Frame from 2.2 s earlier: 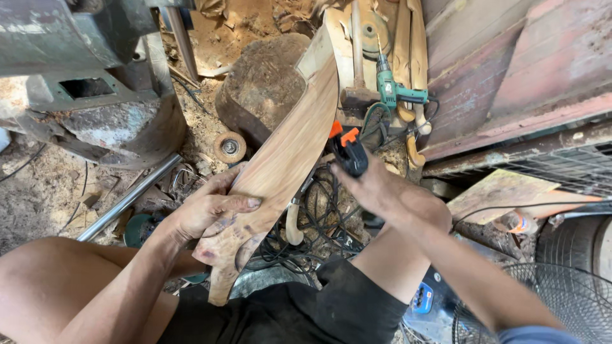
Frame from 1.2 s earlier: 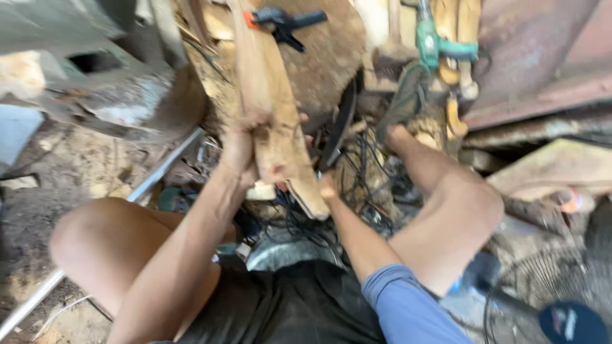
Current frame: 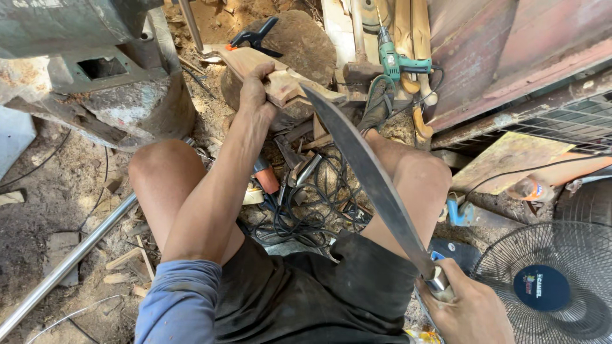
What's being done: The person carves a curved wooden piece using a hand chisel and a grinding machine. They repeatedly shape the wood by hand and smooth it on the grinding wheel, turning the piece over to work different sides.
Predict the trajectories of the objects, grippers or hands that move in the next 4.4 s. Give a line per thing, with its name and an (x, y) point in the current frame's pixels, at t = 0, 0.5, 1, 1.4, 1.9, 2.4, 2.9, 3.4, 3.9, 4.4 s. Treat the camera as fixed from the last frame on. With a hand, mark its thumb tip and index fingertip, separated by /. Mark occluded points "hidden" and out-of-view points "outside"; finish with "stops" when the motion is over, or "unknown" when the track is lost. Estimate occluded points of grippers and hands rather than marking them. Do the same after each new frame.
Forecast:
curved wooden sheath: (268, 78) (270, 84) (278, 77) (282, 91) (277, 96) (284, 97) (282, 95) (288, 96) (278, 107) (287, 100)
black spring clamp with orange tips: (254, 38) (250, 43) (277, 37) (293, 47) (292, 58) (298, 52) (293, 45) (301, 54) (232, 102) (229, 79)
machete with pale wooden handle: (387, 205) (380, 209) (357, 215) (323, 187) (309, 181) (313, 183) (309, 191) (313, 191) (335, 185) (342, 188)
left hand: (270, 63)/(276, 64) (273, 71)/(279, 74) (286, 82)/(287, 82) (293, 99)/(294, 101) (293, 112)/(294, 112) (299, 115)/(296, 112) (291, 104)/(309, 107) (298, 110)/(310, 110) (312, 107)/(262, 113) (326, 113)/(274, 108)
right hand: (414, 284)/(431, 267) (413, 290)/(432, 274) (371, 268)/(396, 251) (330, 240)/(344, 198) (312, 214)/(324, 194) (315, 220)/(327, 199) (311, 226)/(326, 202) (315, 228)/(330, 206) (363, 207)/(356, 196) (363, 214)/(362, 203)

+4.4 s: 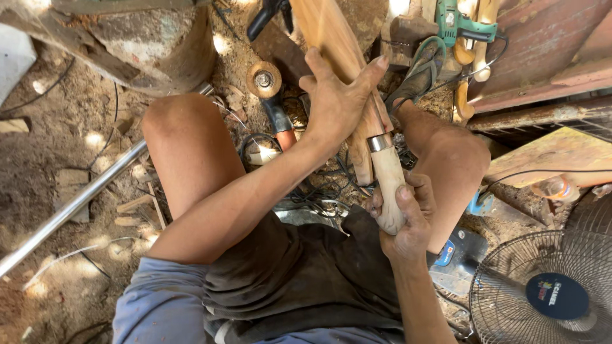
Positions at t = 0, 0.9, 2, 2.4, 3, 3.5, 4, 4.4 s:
curved wooden sheath: (335, 48) (328, 48) (332, 31) (333, 41) (318, 43) (319, 47) (360, 50) (415, 66)
black spring clamp with orange tips: (271, 12) outside outside outside (334, 17) (340, 23) outside outside
machete with pale wooden handle: (384, 161) (341, 167) (333, 164) (337, 166) (341, 149) (339, 152) (328, 178) (377, 201)
left hand: (381, 70)/(315, 57) (342, 84)/(345, 75) (346, 77)/(338, 62) (344, 74)/(336, 63) (345, 64)/(334, 64) (340, 76)/(333, 65) (360, 112)/(348, 79) (382, 146)/(396, 111)
right hand: (402, 192)/(401, 179) (334, 202)/(352, 178) (332, 211)/(361, 187) (335, 213)/(357, 200) (358, 204)/(352, 190) (347, 213)/(356, 187) (388, 149)/(380, 138) (409, 155)/(375, 150)

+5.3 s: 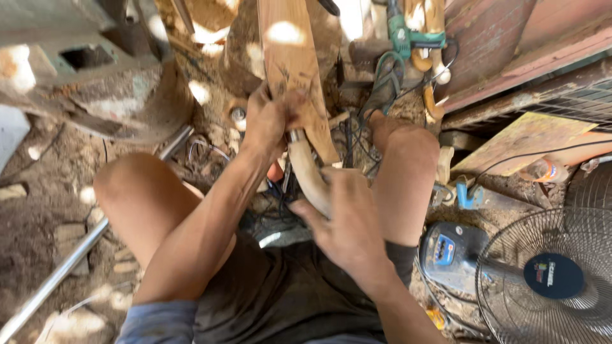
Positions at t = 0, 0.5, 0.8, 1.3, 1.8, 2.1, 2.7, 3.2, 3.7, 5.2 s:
curved wooden sheath: (290, 57) (284, 54) (283, 62) (294, 55) (309, 59) (291, 69) (269, 53) (275, 42) (272, 50) (252, 40)
black spring clamp with orange tips: (328, 7) (310, 5) outside outside (367, 15) (336, 7) (298, 7) (304, 2) (295, 14) (254, 6)
machete with pale wooden handle: (302, 158) (297, 142) (271, 151) (259, 192) (282, 203) (291, 192) (294, 178) (294, 159) (301, 155) (353, 203)
left hand: (302, 93)/(297, 77) (292, 87)/(289, 81) (269, 79)/(284, 79) (269, 96)/(287, 91) (303, 117)/(301, 105) (295, 94)/(295, 92) (280, 68)/(283, 78) (278, 54)/(279, 63) (281, 66)/(279, 72) (251, 24)/(253, 32)
right hand: (302, 194)/(334, 156) (305, 185)/(313, 156) (286, 224)/(309, 203) (319, 98)/(318, 87) (313, 105)/(310, 103) (320, 125)/(334, 113) (309, 229)/(317, 211) (311, 220)/(322, 203) (309, 197)/(322, 180) (392, 309)/(402, 285)

